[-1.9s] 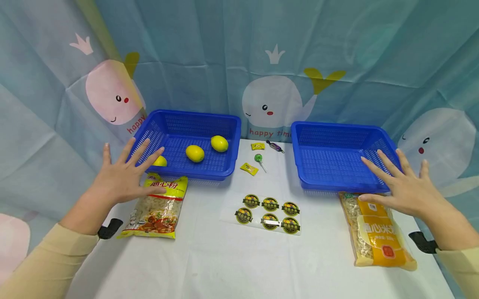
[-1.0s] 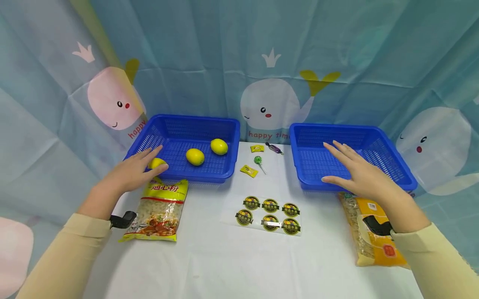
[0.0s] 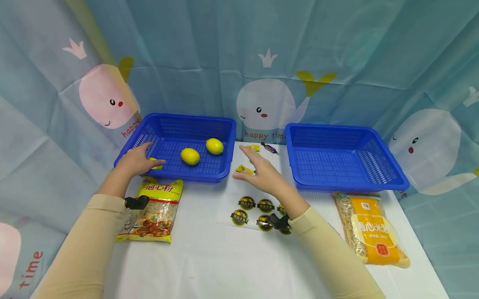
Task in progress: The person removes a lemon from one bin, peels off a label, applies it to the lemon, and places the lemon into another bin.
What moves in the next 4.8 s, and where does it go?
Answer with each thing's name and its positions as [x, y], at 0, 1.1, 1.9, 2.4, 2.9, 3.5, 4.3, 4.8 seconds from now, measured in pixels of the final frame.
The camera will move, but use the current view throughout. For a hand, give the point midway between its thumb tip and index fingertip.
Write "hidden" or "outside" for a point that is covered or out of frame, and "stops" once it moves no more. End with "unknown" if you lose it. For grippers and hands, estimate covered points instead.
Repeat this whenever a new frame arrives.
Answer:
yellow lemon: [155, 164] [165, 167] [160, 148] [207, 164] [236, 174] [253, 183] [260, 181] [260, 181]
left hand: [152, 151] [154, 166] [152, 144] [198, 160] [228, 171] [245, 183] [253, 181] [251, 179]
right hand: [232, 160] [217, 169] [217, 168] [221, 166] [236, 175] [252, 185] [258, 182] [258, 182]

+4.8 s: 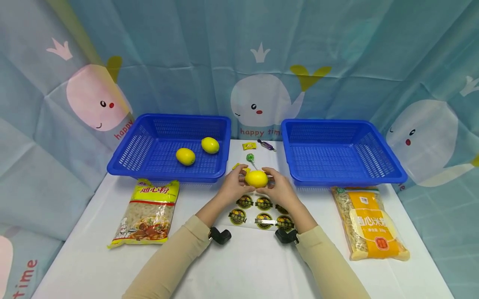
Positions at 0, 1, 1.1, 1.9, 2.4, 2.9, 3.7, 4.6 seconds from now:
round black and gold label: [244, 202] [244, 202] [244, 202] [249, 205] [249, 203] [250, 203] [249, 206] [248, 211]
left hand: [248, 178] [246, 179] [244, 179] [240, 199] [243, 198] [247, 200] [246, 203] [242, 208]
right hand: [255, 180] [256, 180] [257, 180] [259, 205] [259, 208] [258, 208] [256, 209] [257, 213]

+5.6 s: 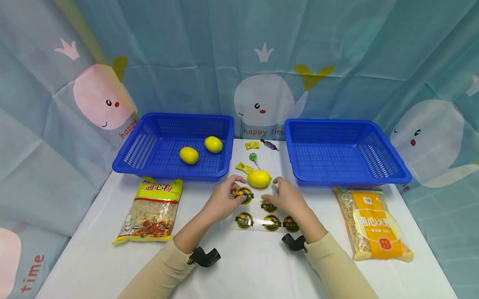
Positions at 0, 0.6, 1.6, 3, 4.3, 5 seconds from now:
yellow lemon: [260, 179] [259, 179] [260, 188] [258, 187] [262, 190] [264, 191]
round black and gold label: [244, 195] [243, 193] [243, 189] [248, 189] [259, 192] [264, 189]
right hand: [263, 191] [257, 178] [253, 182] [254, 184] [259, 187] [263, 186]

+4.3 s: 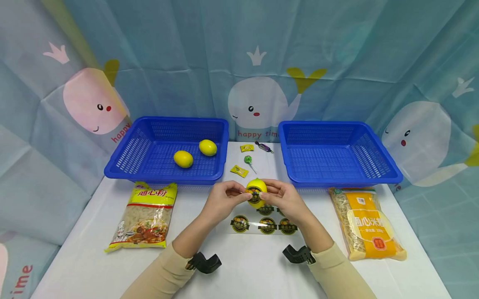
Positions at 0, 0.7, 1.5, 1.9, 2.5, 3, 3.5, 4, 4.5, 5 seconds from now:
left hand: [244, 196] [242, 193] [248, 189] [246, 189] [245, 187] [245, 188] [243, 186] [241, 187] [248, 188] [247, 188]
right hand: [254, 190] [258, 189] [253, 186] [255, 184] [254, 183] [251, 185] [252, 184] [253, 184] [256, 184] [303, 172]

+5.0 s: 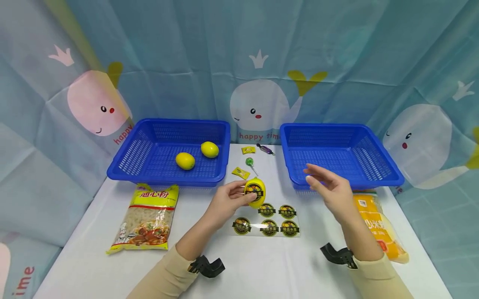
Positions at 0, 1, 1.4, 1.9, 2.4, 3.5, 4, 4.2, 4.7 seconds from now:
yellow lemon: [255, 193] [269, 190] [280, 181] [293, 170] [319, 155] stops
round black and gold label: [254, 193] [266, 189] [279, 180] [294, 166] hidden hidden [313, 159] stops
left hand: [248, 190] [260, 185] [274, 176] [288, 164] [287, 163] [281, 166] [256, 151] [236, 137] [211, 122]
right hand: [305, 173] [392, 162] [394, 170] unknown

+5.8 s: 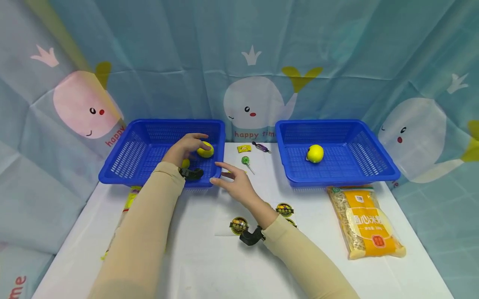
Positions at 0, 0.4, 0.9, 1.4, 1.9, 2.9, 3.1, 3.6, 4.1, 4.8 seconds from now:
yellow lemon: [205, 149] [207, 150] [207, 148] [201, 147] [209, 156] [243, 175] [251, 175] [254, 185] stops
left hand: [202, 143] [201, 146] [201, 145] [199, 144] [207, 151] [241, 172] [244, 175] [246, 184] [243, 184] [237, 188]
right hand: [207, 171] [207, 171] [207, 171] [212, 171] [218, 169] [245, 175] [252, 177] [255, 185] [252, 185] [256, 187]

